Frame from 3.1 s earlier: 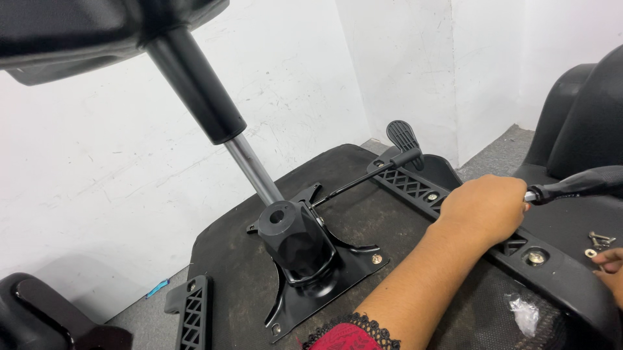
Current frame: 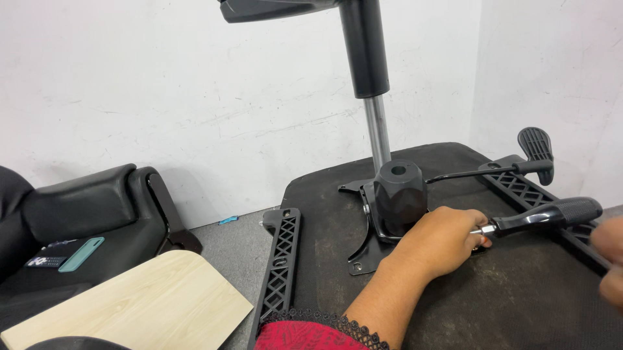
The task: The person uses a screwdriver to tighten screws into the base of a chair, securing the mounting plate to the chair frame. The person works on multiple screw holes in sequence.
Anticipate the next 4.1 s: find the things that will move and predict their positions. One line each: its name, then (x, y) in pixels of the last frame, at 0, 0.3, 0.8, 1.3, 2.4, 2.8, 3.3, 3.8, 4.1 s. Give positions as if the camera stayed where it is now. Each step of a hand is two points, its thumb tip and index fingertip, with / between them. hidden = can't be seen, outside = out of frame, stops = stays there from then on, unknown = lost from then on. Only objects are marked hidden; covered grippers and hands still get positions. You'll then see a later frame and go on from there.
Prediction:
black-handled screwdriver: (506, 226) (503, 225) (499, 223) (476, 230) (382, 243) (380, 248) (351, 246) (310, 203) (314, 193)
small brass screw: hidden hidden hidden (511, 208) (436, 231) (391, 227) (376, 220) (376, 225) (370, 245)
left hand: (482, 238)/(488, 231) (481, 239)/(487, 232) (483, 235)/(481, 222) (477, 233)/(469, 226) (363, 258)/(368, 237) (363, 263)/(368, 244) (333, 259)/(332, 251) (290, 215)/(304, 229) (304, 208)/(316, 223)
right hand: outside outside outside (527, 193)/(527, 181) (431, 247)/(436, 225) (388, 236)/(386, 226) (377, 230)/(365, 219) (379, 237)/(371, 222) (367, 251)/(371, 244)

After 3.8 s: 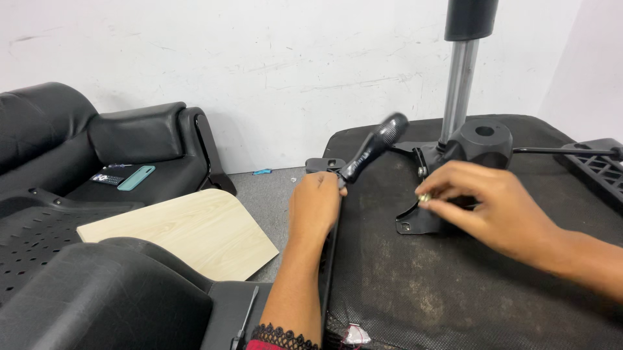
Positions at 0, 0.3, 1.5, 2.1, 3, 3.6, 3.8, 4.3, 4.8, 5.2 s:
black-handled screwdriver: (353, 169) (360, 159) (391, 169) (393, 167) (391, 169) (388, 172) (387, 172) (388, 169) (379, 157) (380, 157)
small brass screw: (424, 198) (411, 220) (416, 217) (412, 221) (406, 225) stops
left hand: (332, 178)/(343, 195) (348, 172)/(357, 190) (399, 211)/(387, 198) (400, 214)/(387, 200) (399, 212)/(388, 198) (392, 207)/(386, 200) (391, 206)/(387, 199) (388, 198)/(386, 195) (384, 185)/(381, 186) (384, 185)/(382, 186)
right hand: (425, 211)/(419, 196) (407, 225)/(412, 219) (413, 223)/(409, 213) (411, 224)/(405, 213) (407, 233)/(400, 222) (406, 235)/(393, 222) (402, 235)/(403, 223) (401, 238)/(403, 212) (410, 233)/(401, 223) (401, 234)/(413, 224)

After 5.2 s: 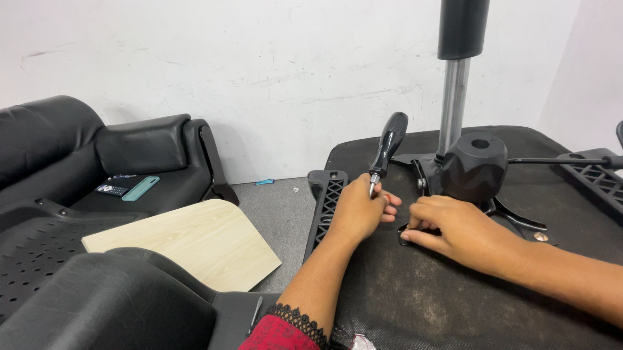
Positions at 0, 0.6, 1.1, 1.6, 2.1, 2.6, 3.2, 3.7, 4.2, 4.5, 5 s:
black-handled screwdriver: (380, 164) (379, 163) (379, 163) (372, 147) (378, 148) (404, 118) (399, 146) (408, 145) (407, 147) (405, 149) (410, 154)
left hand: (384, 191)/(382, 193) (383, 190)/(382, 191) (383, 191)/(382, 192) (387, 171)/(383, 177) (401, 167)/(390, 166) (408, 235)/(395, 213) (413, 242)/(403, 236) (411, 239)/(409, 231) stops
right hand: (401, 240)/(413, 230) (410, 240)/(397, 227) (399, 244)/(407, 233) (401, 235)/(401, 205) (382, 155)/(387, 125) (393, 128)/(398, 98) (397, 154)/(394, 121) (407, 151)/(402, 125) (407, 153)/(404, 127) (402, 158)/(410, 117) (394, 175)/(434, 64)

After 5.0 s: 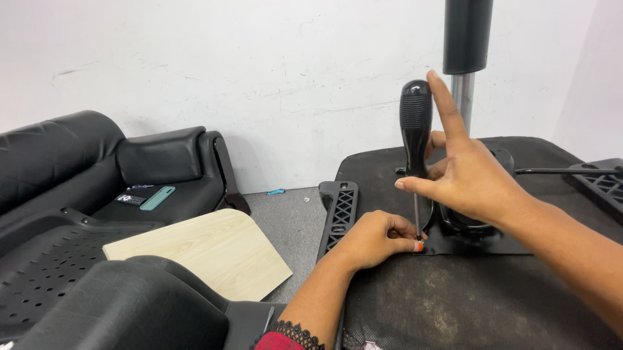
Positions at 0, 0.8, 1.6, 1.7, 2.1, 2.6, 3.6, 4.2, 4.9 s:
left hand: (421, 248)/(420, 242) (413, 250)/(414, 240) (408, 243)/(411, 233) (406, 242)/(411, 233) (407, 246)/(413, 235) (405, 241)/(413, 232) (404, 240)/(412, 232) (400, 236)/(413, 232) (403, 232)/(410, 230)
right hand: (400, 184)/(438, 76) (401, 160)/(400, 79) (409, 173)/(406, 83) (412, 171)/(407, 81) (402, 174)/(417, 82) (400, 178)/(417, 86) (392, 185)/(412, 91) (399, 179)/(417, 90) (406, 173)/(408, 85)

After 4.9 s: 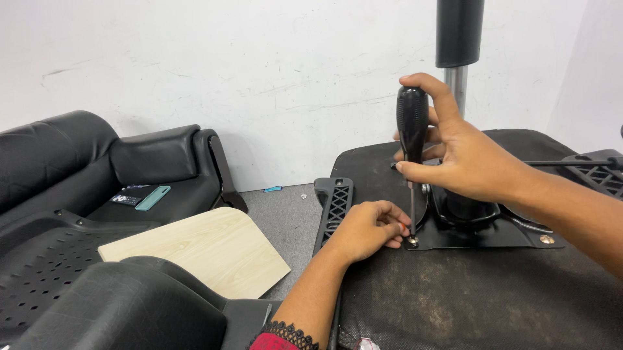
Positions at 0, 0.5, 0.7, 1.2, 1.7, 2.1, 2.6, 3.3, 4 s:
left hand: (399, 226)/(406, 224) (400, 230)/(406, 227) (402, 231)/(406, 228) (402, 233)/(406, 228) (400, 234)/(405, 228) (402, 239)/(407, 237) stops
right hand: (400, 167)/(400, 78) (391, 166)/(414, 82) (404, 147)/(407, 76) (397, 160)/(405, 77) (393, 169)/(414, 83) (403, 155)/(419, 75) (405, 160)/(409, 77) (400, 167)/(415, 83) (404, 164)/(413, 77)

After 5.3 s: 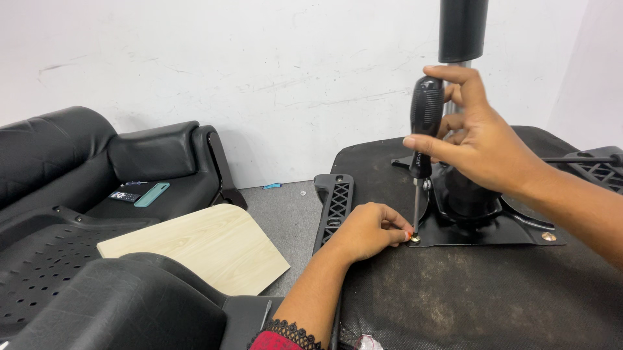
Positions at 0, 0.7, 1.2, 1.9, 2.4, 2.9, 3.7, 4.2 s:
left hand: (406, 236)/(408, 234) (404, 236)/(408, 233) (404, 235)/(408, 231) (404, 234)/(409, 227) (416, 250)/(417, 219) (415, 247)/(415, 224) (414, 246)/(412, 229) (414, 246)/(413, 230)
right hand: (413, 144)/(433, 68) (413, 152)/(415, 66) (410, 154)/(410, 65) (413, 141)/(426, 64) (415, 149)/(416, 66) (416, 151)/(418, 65) (411, 157)/(421, 67) (410, 161)/(425, 69)

